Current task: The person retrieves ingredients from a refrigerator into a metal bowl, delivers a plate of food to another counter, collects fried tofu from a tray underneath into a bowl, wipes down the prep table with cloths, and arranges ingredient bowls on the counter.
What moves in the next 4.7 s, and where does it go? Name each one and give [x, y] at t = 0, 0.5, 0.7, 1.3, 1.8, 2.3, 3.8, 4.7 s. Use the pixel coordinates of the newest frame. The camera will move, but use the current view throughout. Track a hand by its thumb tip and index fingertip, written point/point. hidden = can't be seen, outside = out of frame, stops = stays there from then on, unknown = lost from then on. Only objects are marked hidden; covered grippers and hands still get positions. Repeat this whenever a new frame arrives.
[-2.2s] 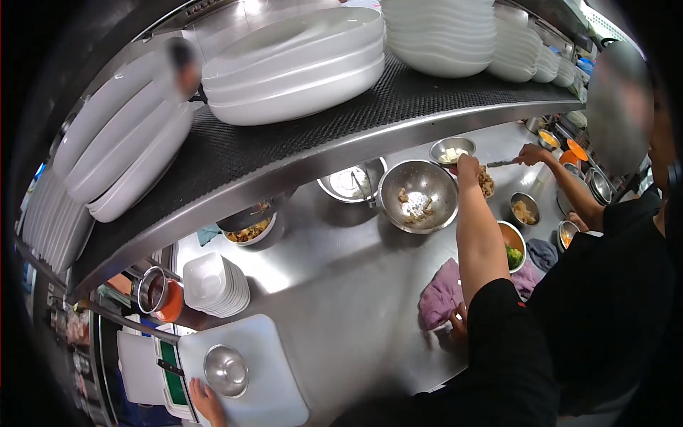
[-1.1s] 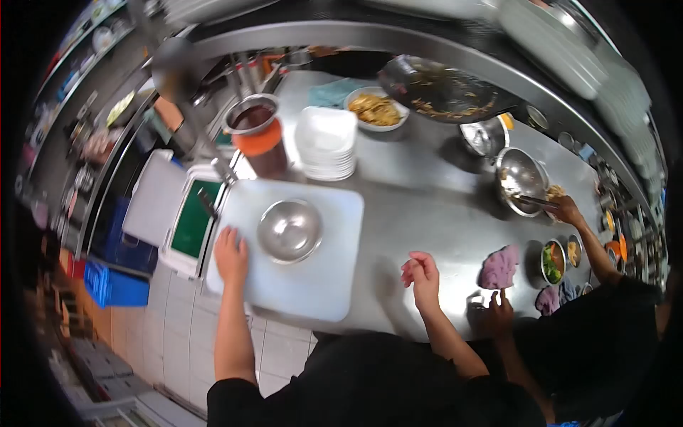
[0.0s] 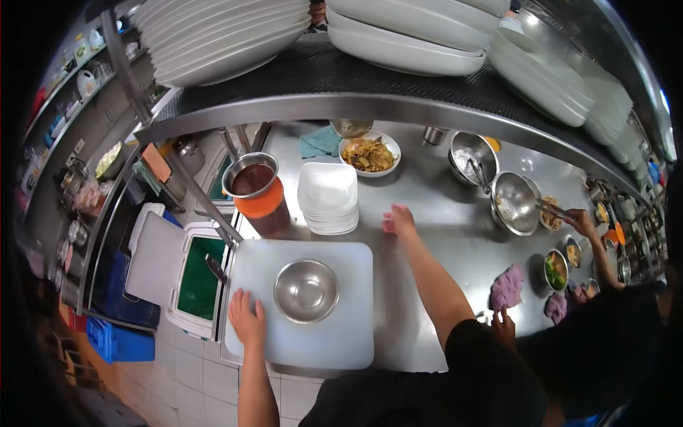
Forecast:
white plate of stir-fried food: [369, 154] [371, 163] [383, 166] [412, 226] [438, 363] outside hidden hidden
small empty steel bowl: [306, 290] [306, 290] [306, 290] [306, 290] [312, 304] [423, 405] [575, 396] [621, 359]
left hand: [257, 302]/[247, 291] [260, 297]/[251, 287] [260, 299]/[251, 288] [258, 304]/[250, 295] [294, 311]/[297, 299] [412, 402]/[419, 395] [579, 392]/[576, 392] [624, 354]/[623, 353]
right hand: [392, 200]/[390, 205] [388, 162]/[384, 171] [399, 174]/[394, 182] [429, 243]/[422, 247] [443, 384]/[442, 373] outside unknown

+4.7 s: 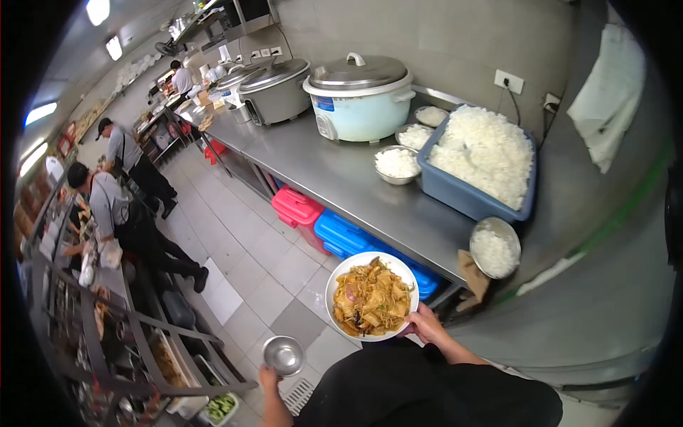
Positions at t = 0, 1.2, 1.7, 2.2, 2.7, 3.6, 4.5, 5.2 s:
white plate of stir-fried food: [371, 297] [289, 128] hidden hidden hidden hidden hidden hidden
small empty steel bowl: [283, 355] [291, 213] [340, 269] [405, 350] [469, 399] outside hidden hidden
left hand: [272, 366]/[272, 365] [290, 213]/[292, 214] [331, 260]/[335, 261] [412, 335]/[413, 335] [479, 388]/[476, 384] outside outside outside
right hand: [406, 316]/[401, 302] [324, 167]/[327, 171] [323, 374]/[314, 374] [349, 402]/[347, 399] [343, 420]/[339, 413] outside outside unknown

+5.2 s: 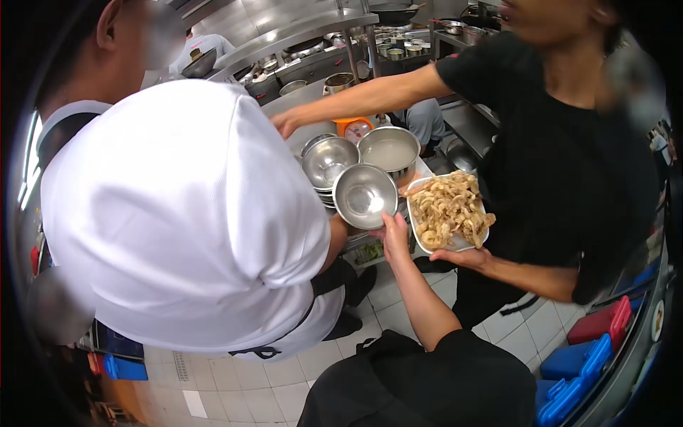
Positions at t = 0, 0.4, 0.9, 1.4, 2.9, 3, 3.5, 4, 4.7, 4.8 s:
small empty steel bowl: [365, 196] [367, 195] [406, 322] [283, 369] [230, 228] [252, 203] [315, 169] stops
left hand: [321, 382]/[322, 386] [320, 386]/[321, 390] outside [231, 411]/[234, 412] [158, 264]/[158, 258] stops
right hand: [384, 210]/[382, 209] [373, 212]/[372, 207] [399, 330]/[404, 329] [277, 372]/[281, 376] [197, 241]/[201, 241] [216, 220]/[219, 220] [234, 180]/[242, 180] [229, 230]/[233, 235] [222, 229]/[227, 236] [222, 229]/[226, 236]

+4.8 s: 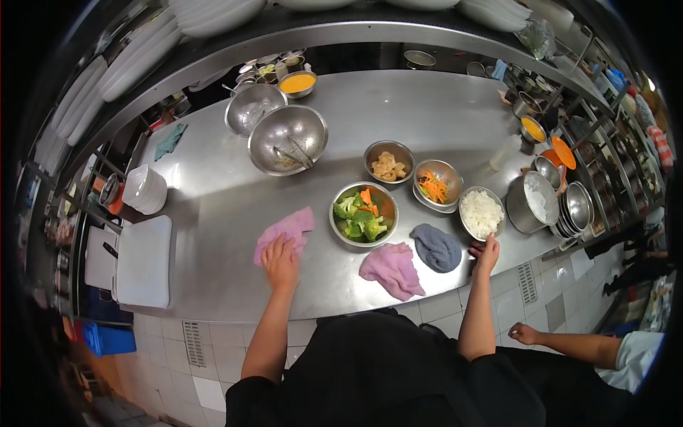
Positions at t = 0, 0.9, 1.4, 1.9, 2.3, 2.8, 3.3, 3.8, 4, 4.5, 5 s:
steel bowl of white rice: [481, 212] [416, 216] [285, 288] [218, 227] [215, 184] [195, 143] stops
white oval dish: hidden hidden hidden hidden [141, 43] [141, 43] [142, 39] [102, 41] [78, 130] [216, 191] [205, 177]
left hand: [292, 249]/[292, 238] [298, 248]/[303, 245] [263, 310]/[263, 303] [213, 243]/[218, 241] [205, 197]/[208, 195] [169, 171]/[171, 164] [144, 26]/[130, 42] unknown
right hand: [493, 230]/[485, 237] [455, 233]/[453, 236] [329, 275]/[331, 275] [357, 279]/[352, 284] [386, 285]/[381, 291] [349, 285]/[349, 290] [342, 274]/[340, 277] [342, 277]/[341, 280] [340, 278]/[339, 282] [342, 279]/[341, 283] [376, 309]/[375, 311]

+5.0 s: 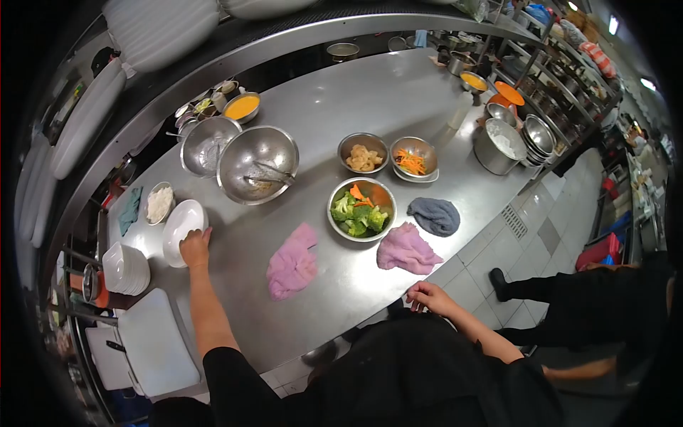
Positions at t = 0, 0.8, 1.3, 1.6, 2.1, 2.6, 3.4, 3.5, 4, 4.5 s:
piece of fried tofu: hidden [357, 150] [351, 139] [345, 150] [343, 157] [353, 160] [353, 161] [353, 162] [363, 144] [367, 146]
left hand: [210, 226]/[200, 235] [276, 274]/[262, 273] stops
right hand: [410, 290]/[409, 293] [355, 146]/[356, 149] [355, 141]/[353, 130] [354, 155]/[342, 136] [352, 159]/[347, 144] [362, 166]/[356, 147] [361, 166]/[355, 149] [359, 165]/[355, 149] [368, 140]/[367, 144] [373, 138]/[370, 144]

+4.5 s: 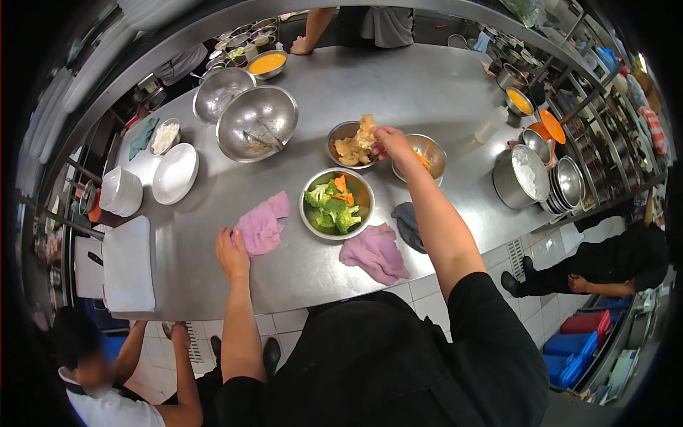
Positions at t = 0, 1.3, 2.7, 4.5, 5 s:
right hand: [373, 126]/[370, 131] [380, 180]/[380, 169] [369, 178]/[373, 156] unknown

